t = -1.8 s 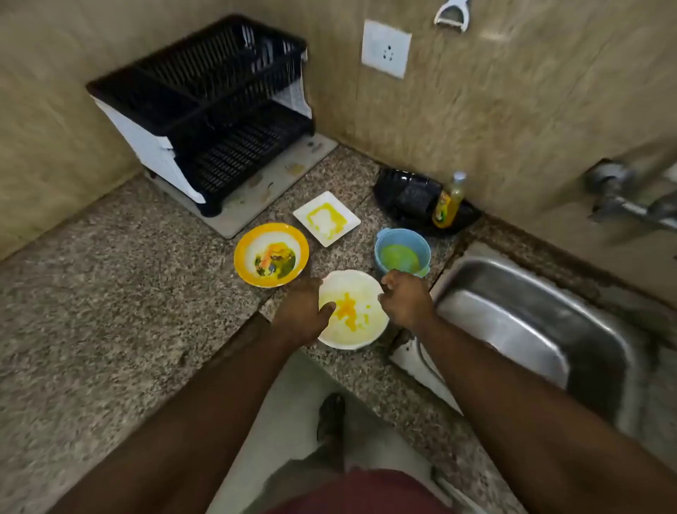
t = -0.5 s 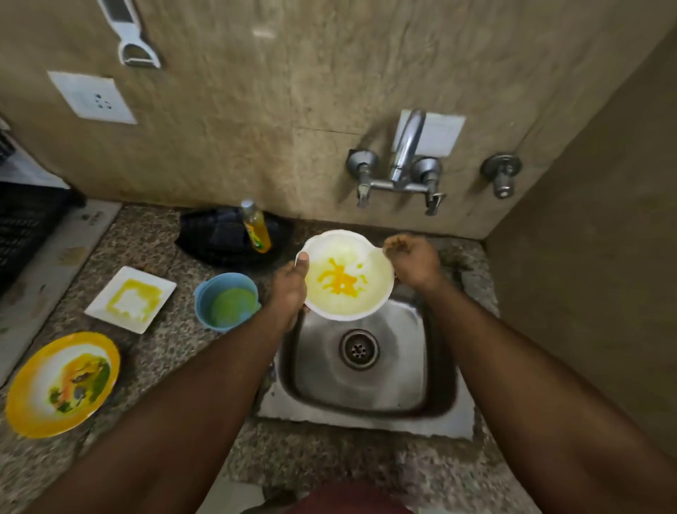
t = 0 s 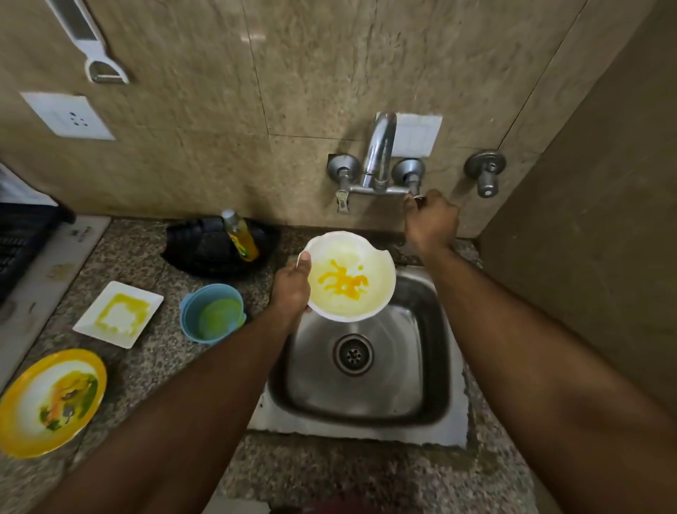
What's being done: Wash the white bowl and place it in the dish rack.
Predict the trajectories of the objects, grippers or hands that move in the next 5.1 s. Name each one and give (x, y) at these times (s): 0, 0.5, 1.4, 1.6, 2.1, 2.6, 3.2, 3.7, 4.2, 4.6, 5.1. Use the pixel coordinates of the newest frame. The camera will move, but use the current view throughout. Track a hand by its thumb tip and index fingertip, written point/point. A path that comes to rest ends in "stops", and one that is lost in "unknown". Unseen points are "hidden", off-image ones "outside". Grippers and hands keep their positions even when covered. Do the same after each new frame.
white bowl: (347, 277) (325, 275) (316, 273) (322, 275) (326, 285) (325, 270) (322, 269) (326, 268) (339, 274) (362, 271) (348, 297)
left hand: (305, 250)/(315, 264) (290, 246)/(299, 263) (281, 256)/(273, 268) (293, 263)/(285, 268) (290, 266)/(283, 271) (284, 257)/(277, 265) (286, 267)/(277, 268) (299, 272)/(288, 269) (309, 270)/(308, 278) (325, 266)/(335, 276) (320, 267)/(325, 279)
right hand: (412, 195)/(422, 204) (363, 269)/(360, 266) (337, 297)/(347, 270) (362, 285)/(367, 242) (354, 290)/(356, 265) (351, 301)/(355, 268) (358, 291)/(371, 262) (339, 287)/(351, 259) (330, 303)/(350, 296) (333, 274)/(348, 245) (377, 284)/(389, 264)

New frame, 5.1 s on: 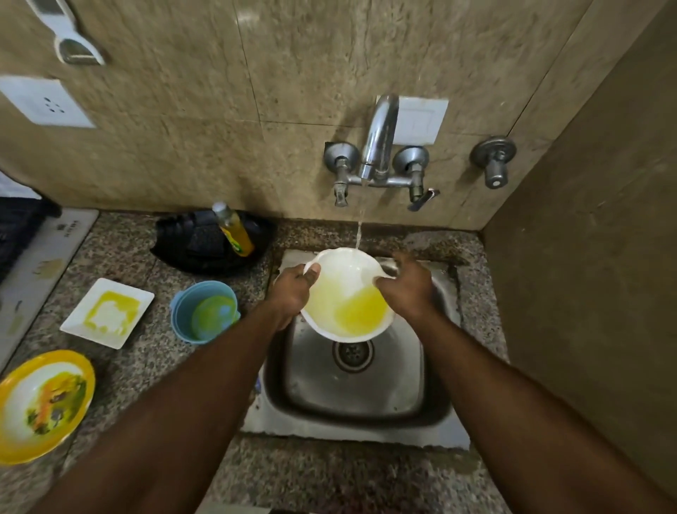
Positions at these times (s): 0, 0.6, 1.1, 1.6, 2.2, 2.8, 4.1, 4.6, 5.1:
white bowl: (347, 295) (345, 283) (348, 276) (362, 267) (366, 270) (359, 280) (339, 279) (342, 291) (326, 290)
left hand: (318, 263)/(322, 275) (366, 297)/(363, 263) (356, 299)/(355, 268) (371, 296)/(356, 287) (364, 297)/(340, 274) (325, 274)/(316, 266) (311, 254)/(314, 275) (323, 267)/(321, 270) (296, 274)/(294, 275)
right hand: (378, 281)/(390, 259) (379, 287)/(373, 279) (381, 254)/(374, 271) (400, 252)/(397, 261) (397, 280)/(399, 276) (387, 297)/(392, 293) (349, 293)/(365, 257) (330, 313)/(335, 295) (311, 322)/(315, 306)

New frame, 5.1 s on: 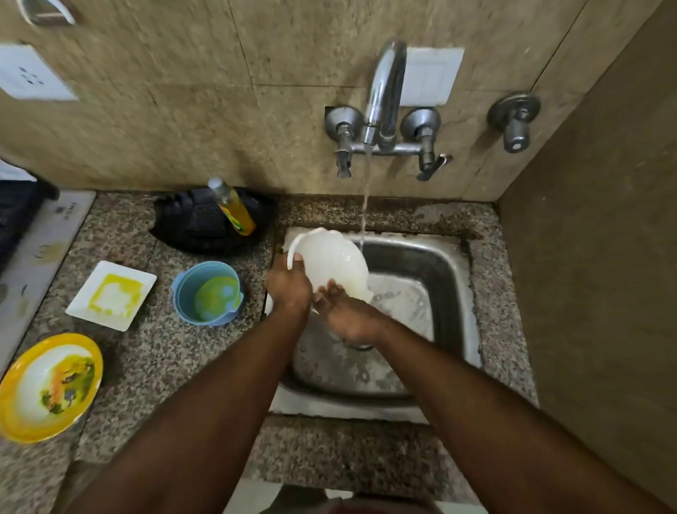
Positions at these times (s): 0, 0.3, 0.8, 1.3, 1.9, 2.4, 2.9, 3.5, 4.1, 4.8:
white bowl: (330, 269) (341, 265) (359, 257) (363, 275) (372, 267) (371, 251) (376, 259) (367, 257) (351, 251) (355, 251)
left hand: (297, 252)/(296, 253) (315, 271)/(311, 253) (335, 253)/(330, 249) (375, 301)/(368, 266) (368, 296)/(359, 294) (336, 278)/(323, 250) (332, 246)/(331, 271) (329, 240)/(328, 264) (325, 272)/(312, 244) (334, 274)/(327, 252)
right hand: (315, 302)/(319, 285) (334, 280)/(353, 249) (393, 251)/(402, 216) (395, 266)/(392, 256) (408, 265)/(405, 257) (400, 259)/(406, 247) (404, 273)/(415, 260) (393, 264)/(404, 253) (335, 291)/(356, 277) (341, 290)/(378, 276)

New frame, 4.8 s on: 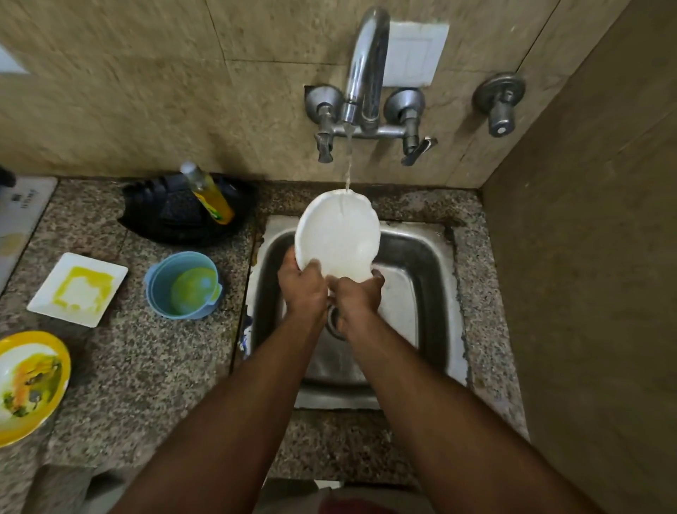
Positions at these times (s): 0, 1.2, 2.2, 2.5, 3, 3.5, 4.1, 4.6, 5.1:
white bowl: (338, 240) (336, 267) (337, 246) (336, 253) (343, 243) (331, 245) (336, 268) (343, 262) (346, 260)
left hand: (317, 263)/(309, 240) (303, 257)/(299, 259) (310, 221)/(346, 240) (320, 228)/(333, 235) (319, 232)/(335, 229) (316, 232)/(328, 224) (326, 222)/(340, 230) (333, 234)/(344, 235) (332, 249)/(341, 244)
right hand: (324, 279)/(362, 265) (372, 256)/(362, 247) (350, 276)/(357, 240) (334, 276)/(337, 240) (327, 255)/(326, 223) (328, 228)/(325, 199) (331, 240)/(332, 216) (344, 216)/(341, 209) (344, 204)/(340, 223)

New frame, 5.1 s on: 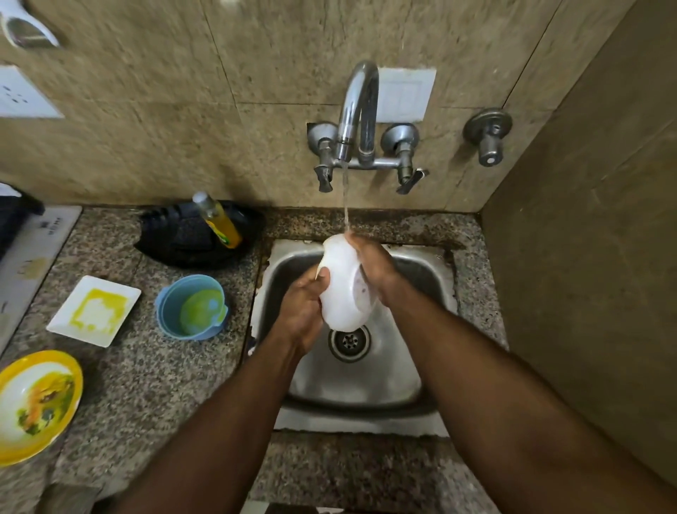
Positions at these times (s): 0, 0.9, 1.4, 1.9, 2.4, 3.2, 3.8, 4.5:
white bowl: (346, 283) (343, 295) (338, 278) (338, 276) (345, 275) (367, 271) (339, 277) (338, 268)
left hand: (332, 273)/(340, 267) (333, 263)/(343, 264) (323, 264)/(335, 259) (313, 275)/(323, 263) (300, 246)/(310, 249) (345, 230)/(351, 232) (322, 238)/(312, 246) (330, 219)/(340, 231)
right hand: (343, 230)/(341, 247) (351, 243)/(345, 246) (342, 225)/(340, 234) (356, 227)/(343, 248) (376, 249)/(359, 255) (410, 245)/(384, 248) (349, 252)/(346, 254) (349, 231)/(343, 242)

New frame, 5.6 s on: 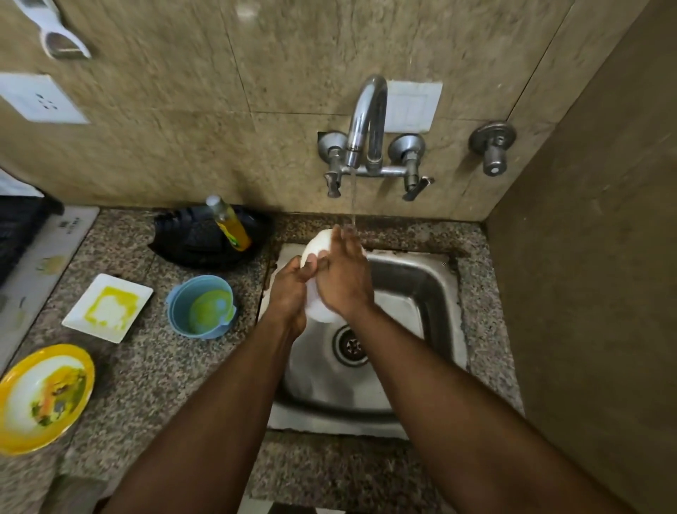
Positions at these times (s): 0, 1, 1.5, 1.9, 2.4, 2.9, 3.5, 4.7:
white bowl: (326, 274) (339, 264) (361, 248) (351, 251) (350, 248) (364, 258) (376, 274) (333, 262)
left hand: (315, 258)/(321, 256) (300, 247)/(309, 251) (335, 236)/(339, 249) (295, 224)/(338, 242) (309, 235)/(335, 239) (311, 246)/(341, 251) (329, 243)/(347, 259) (304, 240)/(303, 242)
right hand: (325, 251)/(338, 230) (363, 240)/(356, 244) (372, 228)/(380, 228) (350, 290)/(340, 266) (335, 285)/(340, 246) (325, 269)/(340, 232) (341, 273)/(363, 240) (354, 279)/(367, 233)

